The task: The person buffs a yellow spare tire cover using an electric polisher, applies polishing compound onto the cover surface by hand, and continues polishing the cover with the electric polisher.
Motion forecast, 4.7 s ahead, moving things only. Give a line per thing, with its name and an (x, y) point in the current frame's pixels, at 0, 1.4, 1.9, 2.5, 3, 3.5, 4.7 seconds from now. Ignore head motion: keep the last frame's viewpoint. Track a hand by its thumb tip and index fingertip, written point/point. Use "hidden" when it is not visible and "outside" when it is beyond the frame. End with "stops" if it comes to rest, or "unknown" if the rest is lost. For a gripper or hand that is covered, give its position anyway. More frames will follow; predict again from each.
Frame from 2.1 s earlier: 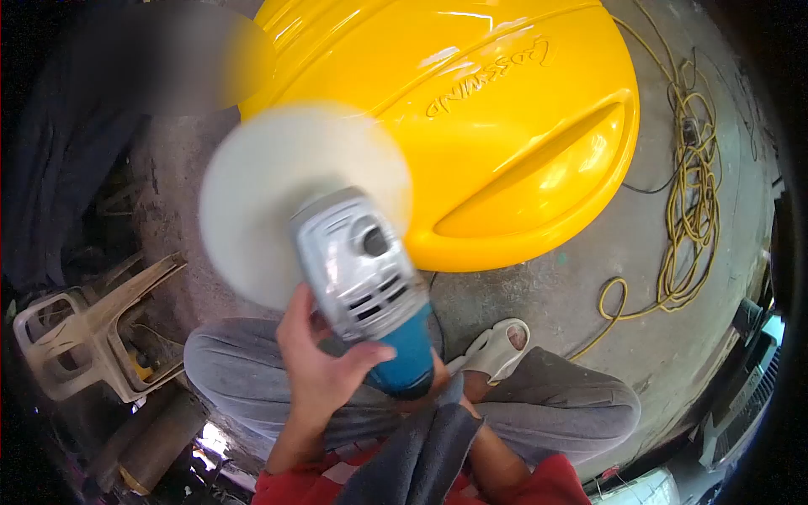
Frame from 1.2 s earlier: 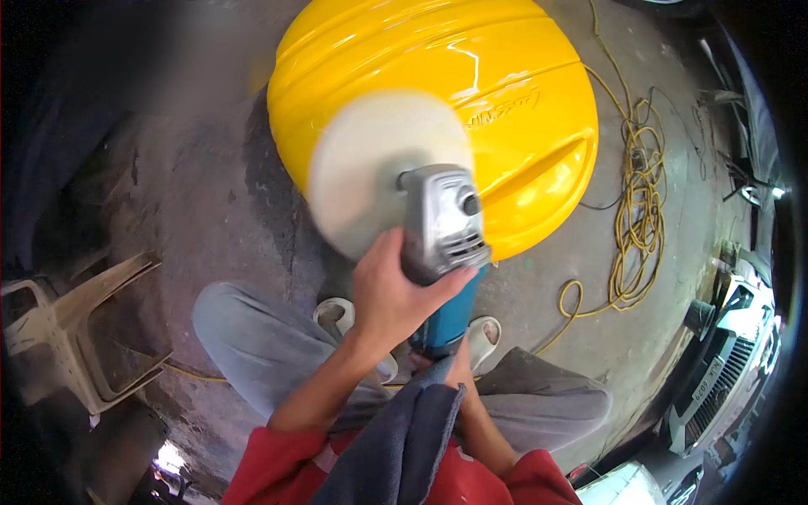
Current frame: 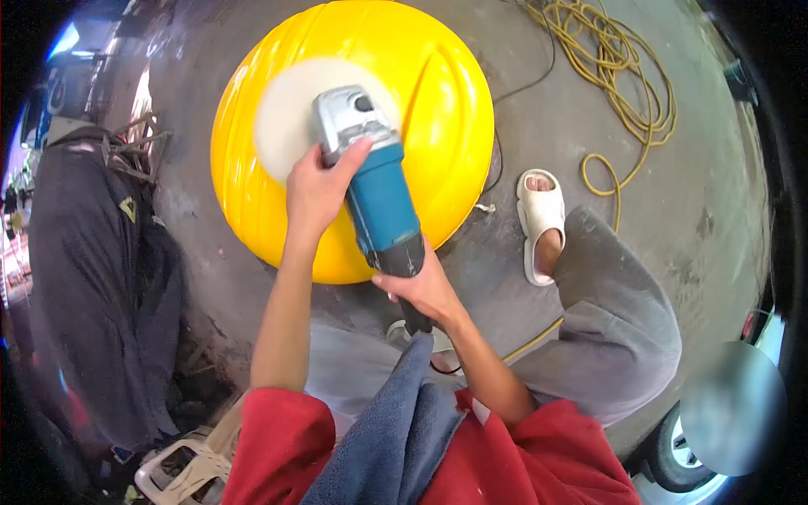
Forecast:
teal electric polisher with white pad: (372, 164) (373, 131) (387, 93) (369, 79) (383, 72) (352, 236) (376, 290)
left hand: (365, 148)/(343, 157) (365, 100)/(350, 117) (388, 55)/(366, 79) (371, 43)/(353, 69) (388, 33)/(362, 60) (345, 218)/(327, 212) (374, 279)/(350, 267)
right hand: (377, 279)/(397, 236) (373, 248)/(406, 200) (370, 203)/(409, 167) (365, 189)/(399, 155) (360, 182)/(395, 147) (375, 325)/(397, 272) (400, 363)/(409, 312)

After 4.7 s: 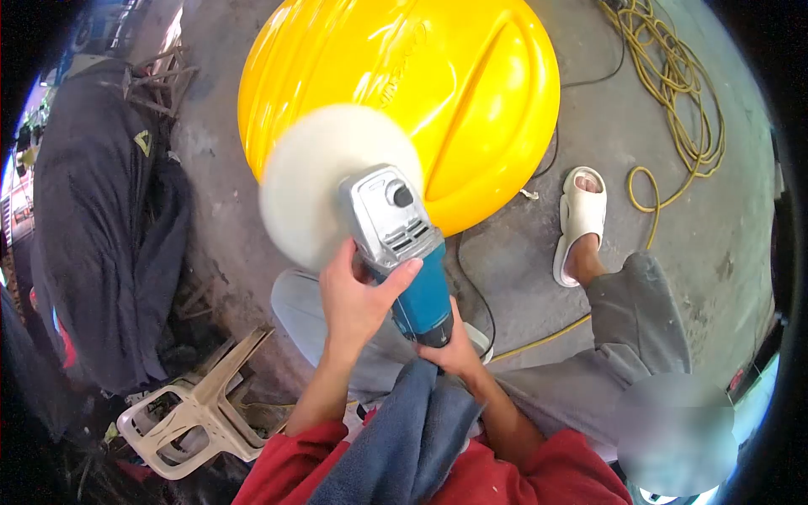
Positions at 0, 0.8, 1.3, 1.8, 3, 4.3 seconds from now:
teal electric polisher with white pad: (409, 263) (420, 225) (392, 274) (432, 238) (417, 265) (415, 212)
left hand: (418, 255)/(387, 235) (421, 223)/(391, 200) (370, 277)/(353, 258) (410, 249)/(381, 220) (421, 216)/(383, 182) (431, 175)/(385, 153)
right hand: (416, 344)/(435, 290) (410, 318)/(436, 268) (443, 346)/(450, 284) (447, 332)/(463, 280) (423, 315)/(430, 277) (423, 307)/(447, 236)

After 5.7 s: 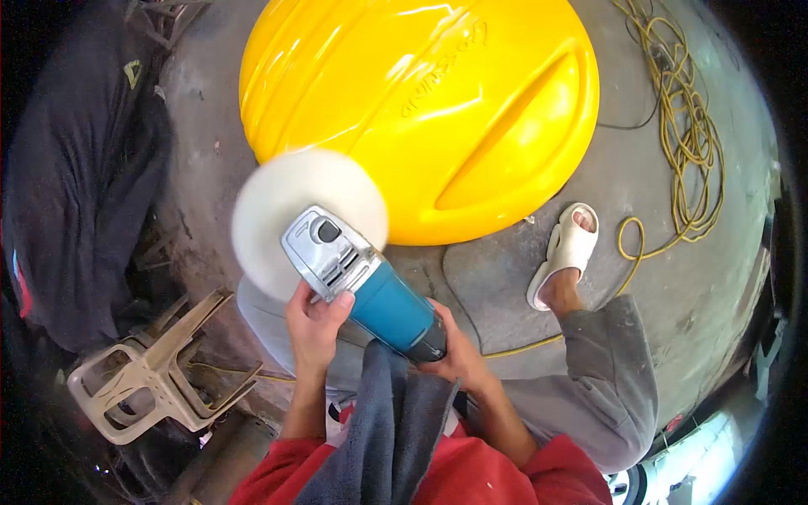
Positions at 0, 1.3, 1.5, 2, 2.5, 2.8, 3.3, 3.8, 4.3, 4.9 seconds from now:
teal electric polisher with white pad: (369, 290) (402, 77) (379, 114) (405, 74) (403, 68) (442, 35) (439, 37) (350, 161) (439, 35) (421, 48)
left hand: (350, 290)/(331, 259) (410, 48)/(385, 46) (383, 92)/(363, 75) (417, 37)/(390, 35) (430, 23)/(395, 29) (465, 1)/(422, 7) outside/(421, 8) (361, 127)/(343, 101) outside/(420, 8) (439, 6)/(409, 15)
right hand: (416, 364)/(430, 297) (356, 211)/(411, 161) (347, 245)/(401, 189) (361, 202)/(424, 152) (361, 197)/(420, 151) (381, 163)/(438, 121) (378, 166)/(431, 124) (332, 269)/(381, 217) (378, 162)/(431, 123) (366, 177)/(421, 134)

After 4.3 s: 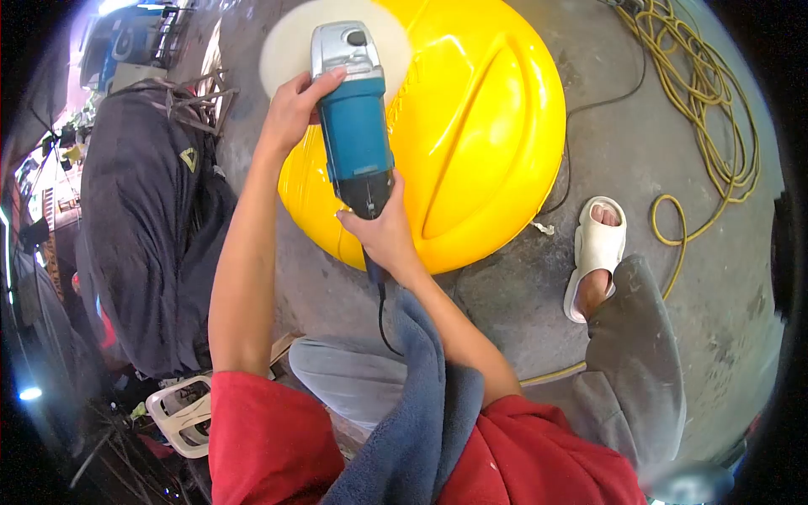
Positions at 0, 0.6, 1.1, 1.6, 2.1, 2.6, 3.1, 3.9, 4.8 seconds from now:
teal electric polisher with white pad: (352, 104) (345, 119) (334, 122) (326, 128) (306, 208) (320, 219) (326, 231) (336, 252) (364, 297)
left hand: (338, 74)/(336, 87) (326, 91)/(330, 97) (310, 96)/(316, 103) (304, 104)/(312, 110) (283, 192)/(288, 183) (298, 200)/(300, 185) (307, 213)/(306, 193) (315, 238)/(311, 220) (340, 284)/(339, 277)
right hand: (342, 214)/(387, 171) (340, 227)/(384, 182) (335, 227)/(378, 181) (332, 233)/(373, 187) (326, 293)/(360, 249) (332, 302)/(366, 258) (337, 304)/(371, 259) (357, 334)/(386, 285) (415, 378)/(431, 321)

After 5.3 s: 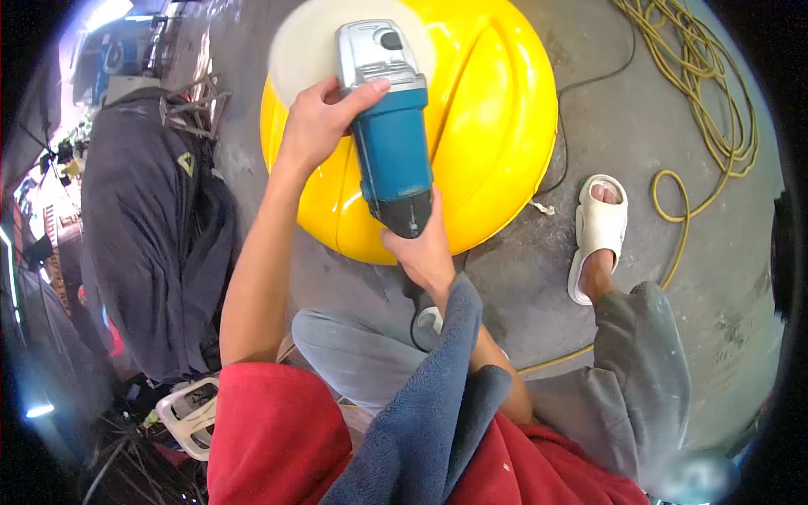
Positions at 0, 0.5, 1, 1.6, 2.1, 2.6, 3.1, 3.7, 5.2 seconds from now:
teal electric polisher with white pad: (388, 114) (398, 84) (409, 58) (404, 48) (398, 46) (391, 77) (399, 22) (398, 31) (374, 19)
left hand: (377, 92)/(360, 94) (389, 47)/(373, 68) (398, 20)/(383, 45) (399, 9)/(385, 32) (395, 5)/(374, 31) (390, 31)/(369, 58) outside/(378, 10) outside/(380, 11) outside/(360, 6)
right hand: (384, 233)/(417, 182) (381, 207)/(425, 165) (388, 188)/(437, 147) (382, 180)/(433, 143) (368, 180)/(420, 145) (352, 211)/(405, 175) (368, 148)/(422, 116) (356, 149)/(410, 119) (357, 136)/(405, 106)

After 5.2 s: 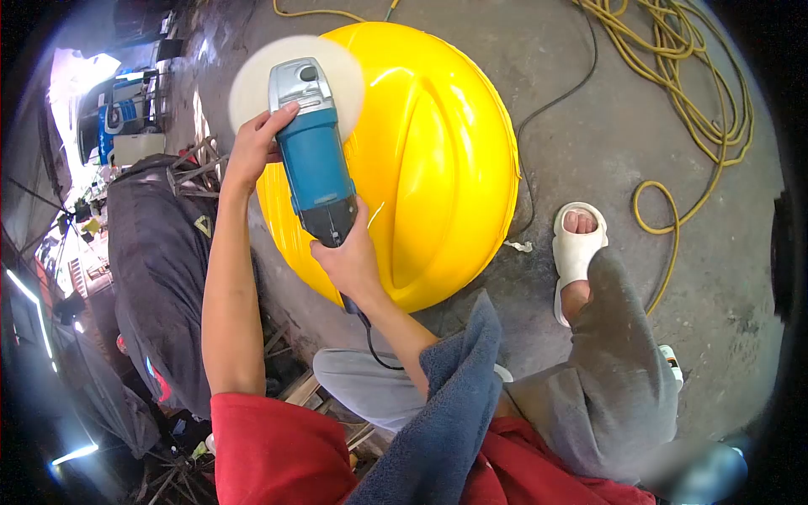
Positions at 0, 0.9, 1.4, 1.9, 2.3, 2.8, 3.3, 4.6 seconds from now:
teal electric polisher with white pad: (307, 134) (348, 142) (286, 159) (256, 366) (284, 370) (263, 379) (257, 395) (281, 370)
left hand: (293, 105)/(295, 117) (335, 111)/(330, 116) (263, 144)/(269, 151) (227, 376)/(236, 347) (257, 379)/(270, 351) (235, 385)/(250, 359) (226, 397)/(237, 374) (263, 378)/(268, 357)
right hand: (319, 244)/(357, 201) (335, 249)/(377, 211) (310, 270)/(344, 218) (321, 406)/(299, 361) (680, 387)/(700, 381) (629, 367)/(649, 364) (636, 351)/(658, 345) (336, 318)/(310, 277)

